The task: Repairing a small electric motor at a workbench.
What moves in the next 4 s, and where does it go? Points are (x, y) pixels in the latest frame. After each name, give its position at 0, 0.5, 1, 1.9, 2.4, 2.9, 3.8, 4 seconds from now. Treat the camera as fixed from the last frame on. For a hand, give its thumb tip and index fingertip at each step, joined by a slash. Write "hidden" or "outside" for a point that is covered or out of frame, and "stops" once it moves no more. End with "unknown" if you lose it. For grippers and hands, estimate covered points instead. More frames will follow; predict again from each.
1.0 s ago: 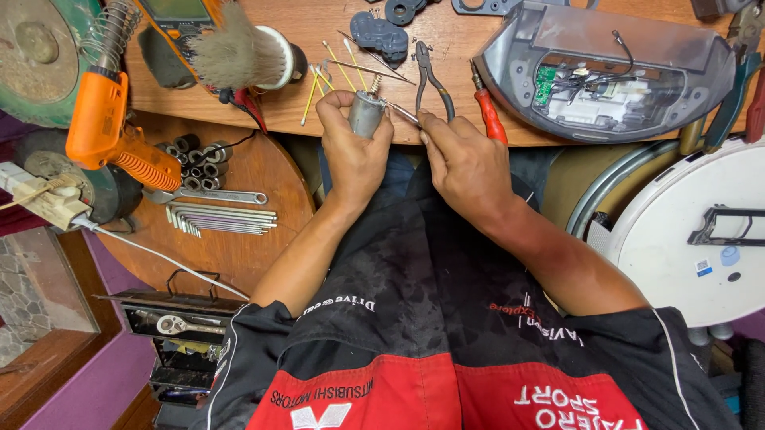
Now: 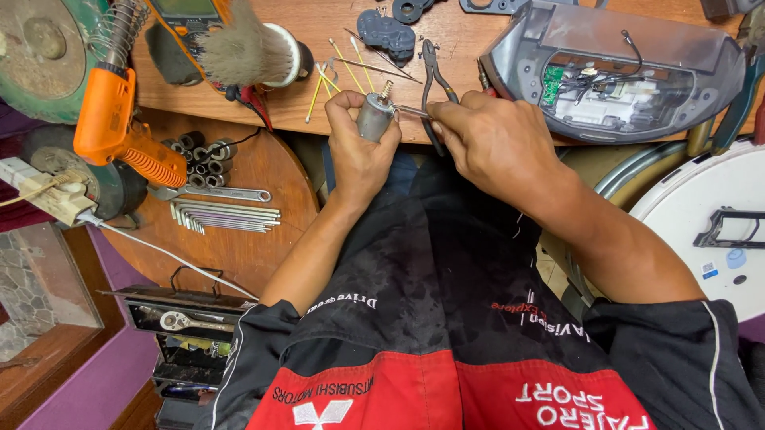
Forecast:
small gray electric motor with worm gear: (374, 116) (374, 120) (372, 116) (369, 112) (357, 121) (369, 125) stops
thin metal screwdriver with dark handle: (422, 113) (421, 117) (421, 113) (415, 113) (429, 116) (434, 130) (427, 128) (425, 124)
right hand: (436, 125)/(437, 126) (438, 131)/(435, 129) (436, 125)/(430, 118) (426, 126)/(417, 112) (441, 128)/(426, 117) (441, 138)/(427, 121) (445, 138)/(438, 135) (444, 134)/(441, 132)

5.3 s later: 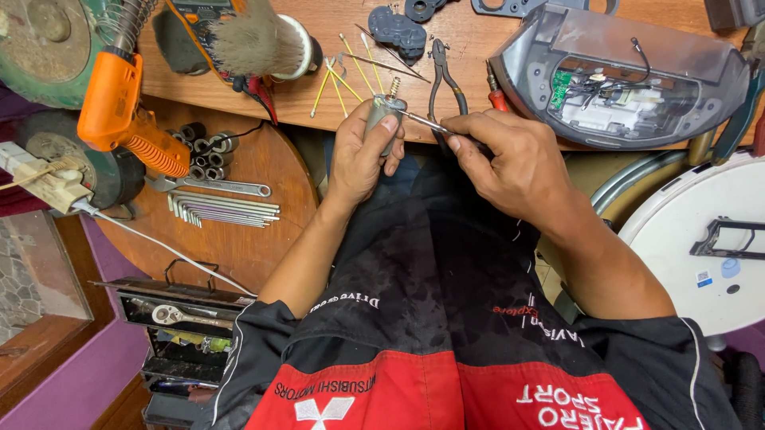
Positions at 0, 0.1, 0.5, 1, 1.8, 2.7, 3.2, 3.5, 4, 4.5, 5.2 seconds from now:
thin metal screwdriver with dark handle: (438, 128) (437, 127) (429, 128) (430, 135) (428, 129) (420, 132) (436, 140) (440, 140) (441, 139) (432, 144) (441, 146)
left hand: (393, 117)/(402, 122) (398, 121)/(400, 121) (400, 118)/(389, 110) (399, 118)/(387, 105) (403, 117)/(389, 104) (397, 115)/(383, 102) (404, 130)/(387, 105) (414, 132)/(388, 105) (417, 133)/(380, 105) (405, 130)/(378, 106) (410, 132)/(378, 107)
right hand: (450, 137)/(440, 132) (451, 140)/(444, 136) (445, 146)/(434, 138) (441, 146)/(428, 138) (442, 142)/(422, 124) (434, 149)/(417, 125) (450, 156)/(436, 136) (452, 151)/(436, 131) (450, 144)/(435, 129) (448, 158)/(435, 139) (448, 158)/(440, 140)

